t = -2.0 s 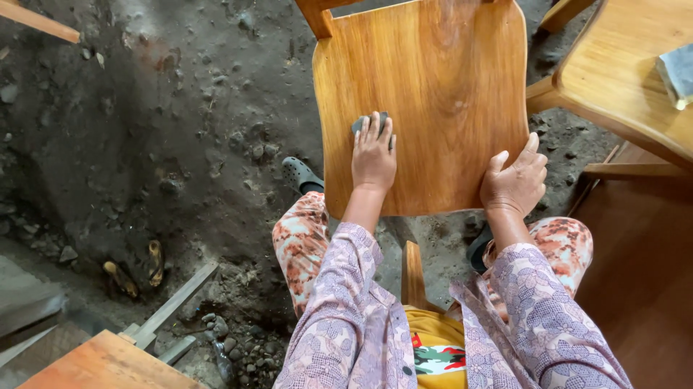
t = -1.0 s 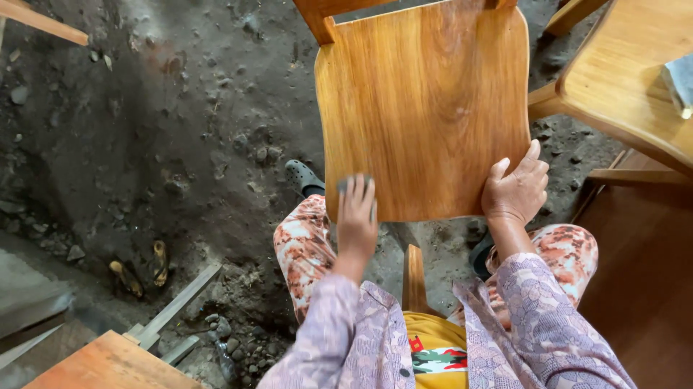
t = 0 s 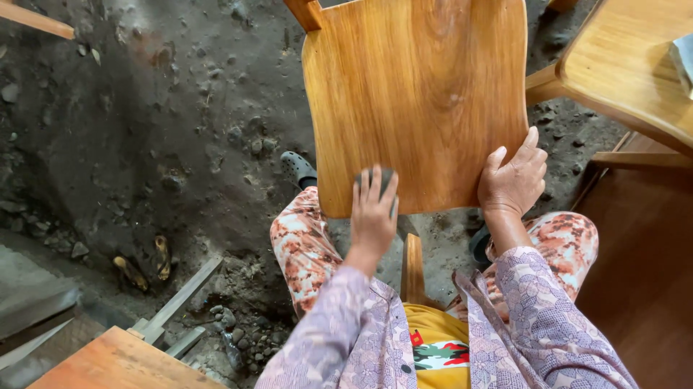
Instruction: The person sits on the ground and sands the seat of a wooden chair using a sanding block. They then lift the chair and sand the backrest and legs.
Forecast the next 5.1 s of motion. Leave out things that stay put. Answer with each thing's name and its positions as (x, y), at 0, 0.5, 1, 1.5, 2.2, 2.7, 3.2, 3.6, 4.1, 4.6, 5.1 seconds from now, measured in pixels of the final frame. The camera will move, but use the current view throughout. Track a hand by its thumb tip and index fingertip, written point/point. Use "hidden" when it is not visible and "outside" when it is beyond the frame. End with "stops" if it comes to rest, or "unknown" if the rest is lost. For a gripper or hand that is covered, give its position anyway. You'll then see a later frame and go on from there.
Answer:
dark gray sanding sponge: (375, 182) (375, 190) (387, 110) (399, 188) (401, 195) (398, 124) (385, 139) (372, 92) (361, 148) (359, 139) (359, 142)
left hand: (397, 197)/(397, 175) (397, 205)/(393, 182) (412, 125)/(402, 100) (419, 206)/(415, 182) (419, 213)/(417, 189) (418, 139)/(414, 116) (403, 154)/(401, 131) (393, 106)/(387, 84) (379, 162)/(373, 139) (381, 155)/(373, 131) (380, 156)/(372, 132)

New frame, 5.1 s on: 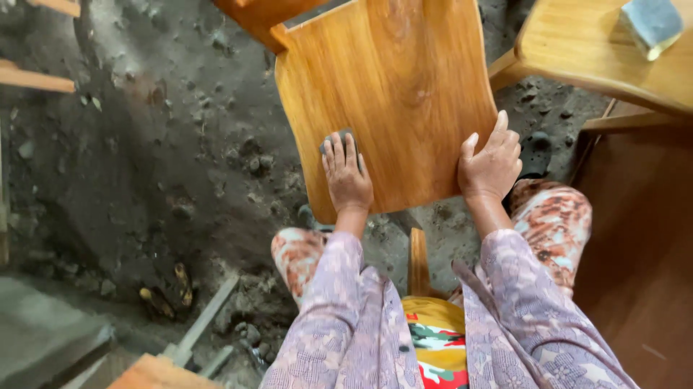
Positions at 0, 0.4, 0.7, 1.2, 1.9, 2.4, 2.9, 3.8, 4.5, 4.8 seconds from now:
dark gray sanding sponge: (338, 146) (339, 146) (362, 182) (363, 185) (344, 181) (341, 157) (327, 127) (321, 116) (339, 172) (317, 120)
left hand: (360, 156)/(348, 135) (361, 159)/(350, 137) (383, 198)/(375, 175) (389, 204)/(376, 176) (363, 193)/(356, 172) (358, 169)/(351, 149) (350, 134)/(338, 115) (343, 124)/(331, 103) (359, 184)/(351, 162) (339, 125)/(327, 109)

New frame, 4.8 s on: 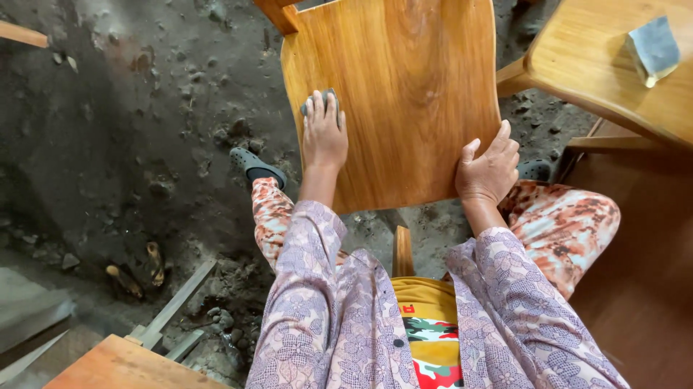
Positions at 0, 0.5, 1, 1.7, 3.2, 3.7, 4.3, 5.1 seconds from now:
dark gray sanding sponge: (319, 106) (342, 172) (333, 114) (307, 66) (393, 220) (395, 226) (440, 187) (442, 189)
left hand: (342, 113)/(331, 95) (363, 188)/(356, 164) (355, 127)/(347, 104) (326, 77)/(318, 55) (385, 208)/(389, 200) (390, 207)/(390, 199) (353, 209)/(348, 158) (348, 197)/(353, 152)
right hand: (474, 145)/(508, 123) (477, 146)/(510, 121) (478, 144)/(511, 121) (479, 143)/(510, 123) (405, 210)/(393, 195) (397, 220)/(391, 216) (439, 210)/(425, 184) (432, 209)/(426, 191)

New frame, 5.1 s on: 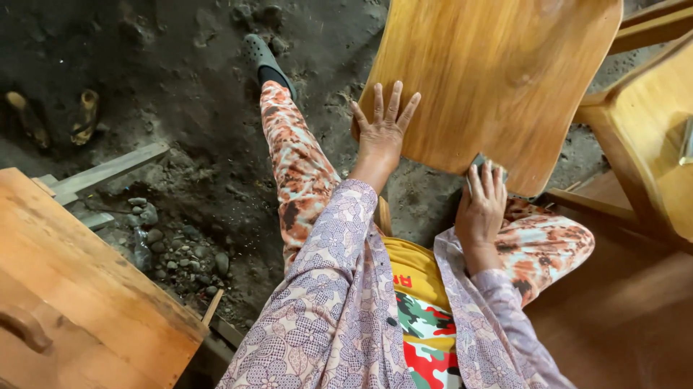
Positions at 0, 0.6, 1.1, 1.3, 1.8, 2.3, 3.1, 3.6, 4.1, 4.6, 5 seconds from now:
dark gray sanding sponge: (486, 171) (493, 156) (546, 98) (538, 123) (544, 119) (482, 158) (469, 127) (492, 36) (455, 157) (480, 79) (457, 167)
left hand: (383, 140)/(418, 96) (384, 144)/(417, 96) (382, 132)/(418, 95) (384, 144)/(419, 95) (383, 147)/(418, 95) (385, 146)/(416, 96) (385, 138)/(418, 95) (391, 134)/(419, 100) (387, 140)/(418, 98) (397, 161)/(413, 102) (411, 125)/(402, 89)
right hand: (464, 186)/(471, 166) (473, 171)/(479, 148) (536, 108)/(535, 94) (516, 136)/(522, 114) (528, 132)/(531, 114) (458, 178)/(468, 151) (448, 148)/(452, 122) (474, 58)/(475, 36) (435, 179)/(438, 154) (459, 93)/(462, 75) (439, 185)/(441, 163)

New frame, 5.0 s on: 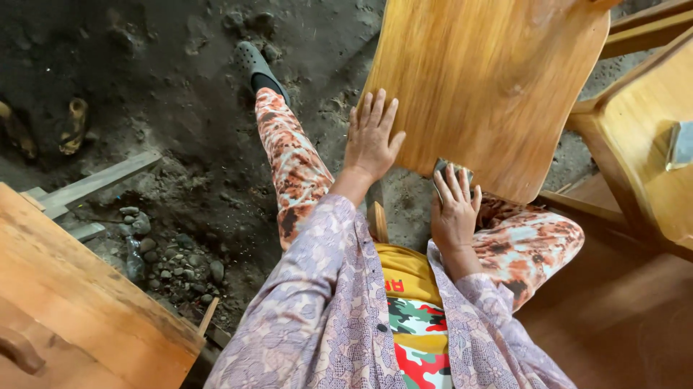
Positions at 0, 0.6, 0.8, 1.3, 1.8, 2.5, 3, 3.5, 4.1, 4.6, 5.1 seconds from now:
dark gray sanding sponge: (452, 176) (461, 97) (464, 143) (485, 96) (493, 172) (509, 164) (544, 87) (520, 149) (592, 26) (489, 161) (545, 11)
left hand: (405, 135)/(396, 100) (395, 116)/(397, 91) (395, 115)/(397, 91) (392, 117)/(397, 91) stops
right hand: (434, 194)/(436, 173) (438, 116)/(445, 92) (445, 160)/(449, 137) (462, 114)/(470, 91) (473, 190)/(479, 167) (484, 182)/(491, 160) (524, 95)/(536, 75) (496, 159)/(505, 141) (565, 34)/(577, 12) (466, 175)/(474, 154) (528, 25)/(526, 4)

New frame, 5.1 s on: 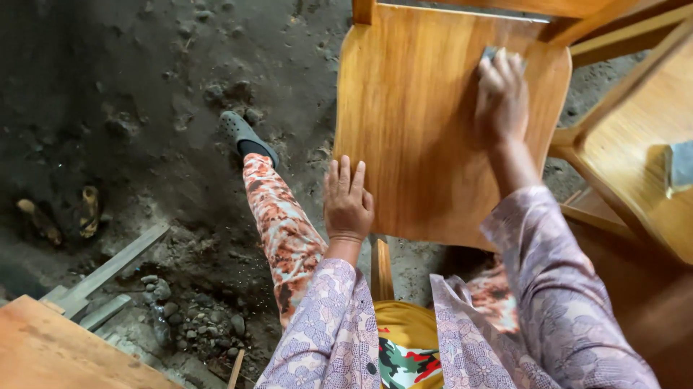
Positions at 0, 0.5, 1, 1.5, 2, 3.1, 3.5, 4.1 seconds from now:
dark gray sanding sponge: (499, 62) (507, 55) (464, 124) (464, 51) (449, 134) (416, 89) (409, 60) (372, 53)
right hand: (485, 76)/(478, 58) (492, 75)/(489, 53) (453, 144)/(449, 123) (452, 65)/(457, 46) (434, 152)/(437, 133) (412, 106)/(407, 87) (410, 85)/(398, 59) (359, 76)/(357, 48)

